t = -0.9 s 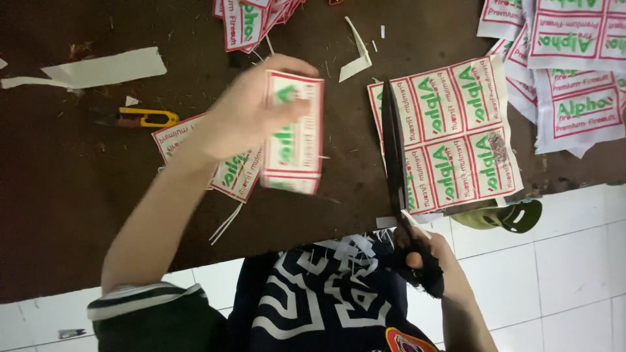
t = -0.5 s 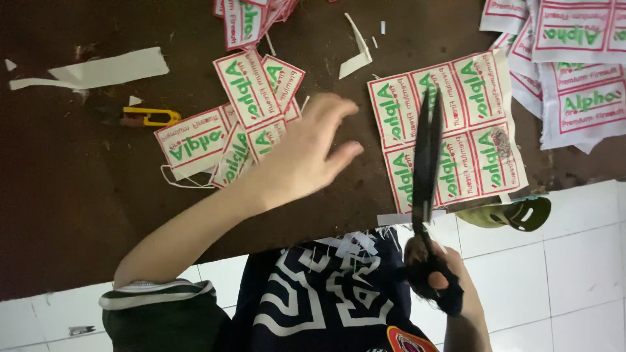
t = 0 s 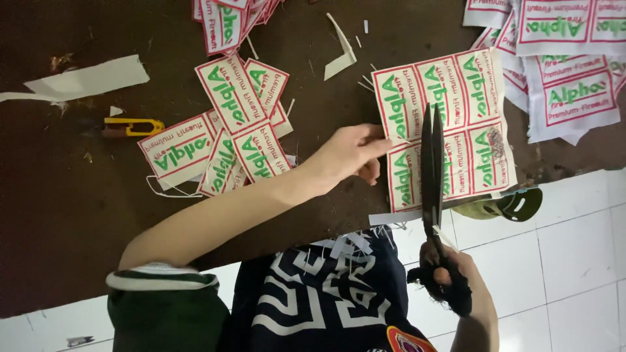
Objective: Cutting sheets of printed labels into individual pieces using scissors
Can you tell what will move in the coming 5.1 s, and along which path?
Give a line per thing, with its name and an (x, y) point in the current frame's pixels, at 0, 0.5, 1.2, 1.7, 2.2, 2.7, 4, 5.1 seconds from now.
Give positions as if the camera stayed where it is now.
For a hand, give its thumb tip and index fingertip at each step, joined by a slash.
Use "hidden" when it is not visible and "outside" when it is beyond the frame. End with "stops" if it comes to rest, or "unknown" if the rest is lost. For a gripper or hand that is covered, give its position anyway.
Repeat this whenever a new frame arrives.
large black scissors: (432, 217) (433, 235) (401, 226) (396, 221) (398, 219) (398, 220) (396, 215) (396, 209)
sheet of six Alpha labels: (444, 131) (409, 61) (374, 88) (372, 88) (370, 90) (368, 89) (377, 101) (380, 103)
left hand: (392, 147)/(397, 140) (354, 71)/(365, 73) (341, 91)/(343, 104) (340, 94)/(349, 98) (341, 95)/(343, 107) (343, 95)/(337, 114) (368, 129)/(370, 105) (369, 128)/(375, 113)
right hand: (440, 273)/(427, 271) (457, 305)/(420, 283) (422, 290)/(395, 281) (415, 281)/(391, 275) (413, 281)/(397, 276) (408, 276)/(406, 275) (400, 270)/(401, 275) (395, 262)/(405, 270)

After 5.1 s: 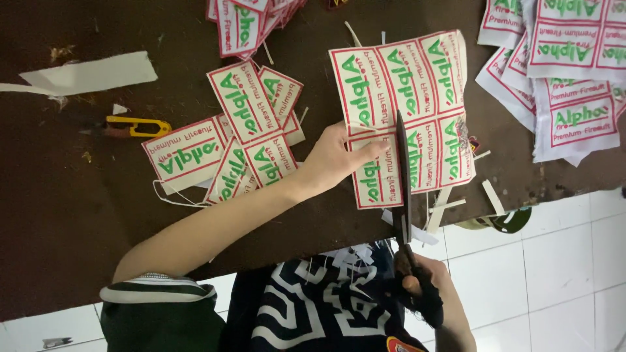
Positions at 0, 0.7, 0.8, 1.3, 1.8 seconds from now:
sheet of six Alpha labels: (405, 121) (415, 148) stops
left hand: (386, 143)/(390, 128) (391, 153)/(396, 152) (391, 153)/(400, 142) (392, 152)/(399, 142) (389, 132)/(380, 148)
right hand: (403, 277)/(410, 285) (420, 285)/(390, 273) (418, 284)/(397, 280) (410, 276)/(397, 278) (412, 282)/(388, 272)

